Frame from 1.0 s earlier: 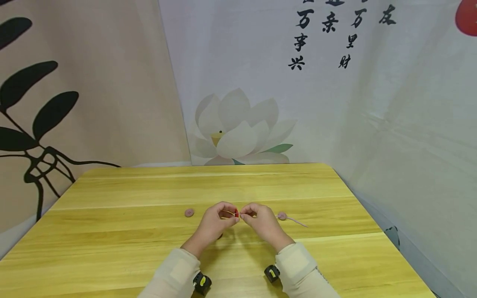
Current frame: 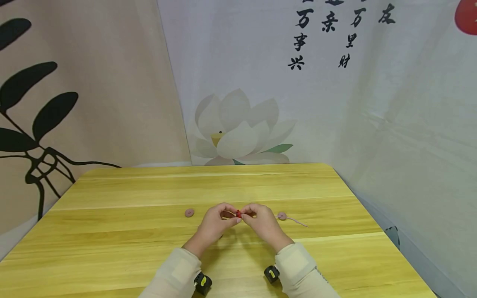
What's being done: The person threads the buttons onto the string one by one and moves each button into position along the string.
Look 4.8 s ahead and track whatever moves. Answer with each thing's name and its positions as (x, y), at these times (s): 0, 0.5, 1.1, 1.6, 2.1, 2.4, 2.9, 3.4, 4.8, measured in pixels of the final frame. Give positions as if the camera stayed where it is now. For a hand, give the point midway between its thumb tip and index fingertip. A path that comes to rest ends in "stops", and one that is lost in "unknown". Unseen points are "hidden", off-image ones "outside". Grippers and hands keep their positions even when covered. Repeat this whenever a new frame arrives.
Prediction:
bright red button: (238, 214) (239, 214) (239, 214) (238, 213) (238, 213) (239, 213) (241, 215) (242, 215) (264, 212)
thin pink string: (277, 218) (277, 218) (277, 218) (247, 217) (247, 217) (247, 216) (249, 216) (250, 216) (252, 211)
right hand: (236, 215) (236, 215) (236, 215) (234, 214) (231, 213) (232, 215) (233, 216) (236, 216) (257, 213)

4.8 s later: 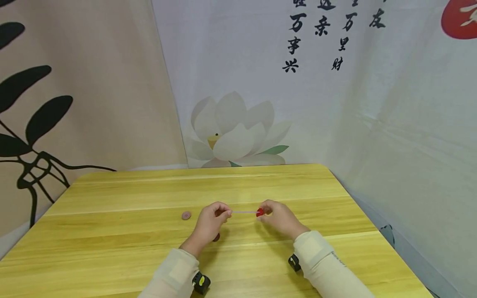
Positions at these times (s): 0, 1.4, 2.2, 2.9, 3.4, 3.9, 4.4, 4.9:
bright red button: (260, 213) (269, 213) (272, 214) stops
thin pink string: (249, 213) (256, 212) (257, 214) (258, 218) (258, 219) (254, 220) (247, 220) (240, 219)
right hand: (253, 214) (263, 216) (266, 218) (266, 214) (263, 210) (255, 210) (245, 212) (236, 214)

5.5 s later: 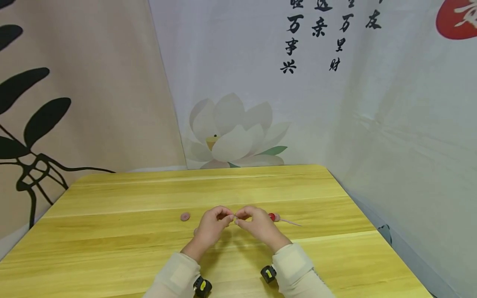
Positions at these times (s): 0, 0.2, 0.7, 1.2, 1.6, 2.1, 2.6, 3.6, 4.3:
thin pink string: (236, 219) (235, 218) (235, 217) (283, 220) stops
left hand: (229, 215) (230, 215) (228, 215) (221, 216) (217, 222) (216, 232) (215, 237) stops

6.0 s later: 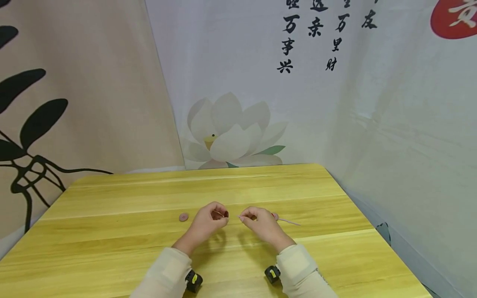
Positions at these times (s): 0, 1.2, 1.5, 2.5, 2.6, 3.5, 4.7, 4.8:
dark maroon button: (225, 214) (233, 216) stops
left hand: (223, 217) (231, 218) stops

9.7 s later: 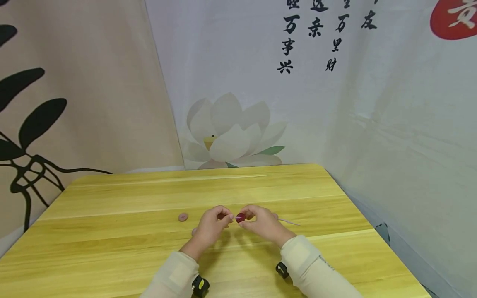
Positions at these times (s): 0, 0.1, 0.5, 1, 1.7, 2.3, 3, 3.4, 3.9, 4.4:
dark maroon button: (240, 218) (241, 218) (245, 216) (251, 216) (256, 212) (259, 214) stops
thin pink string: (281, 219) (281, 219) (238, 217) (241, 216) (245, 214) (248, 214) (251, 215) stops
right hand: (235, 219) (236, 219) (239, 218) (245, 217) (250, 214) (254, 216) (258, 218) (258, 218) (258, 217) (256, 207)

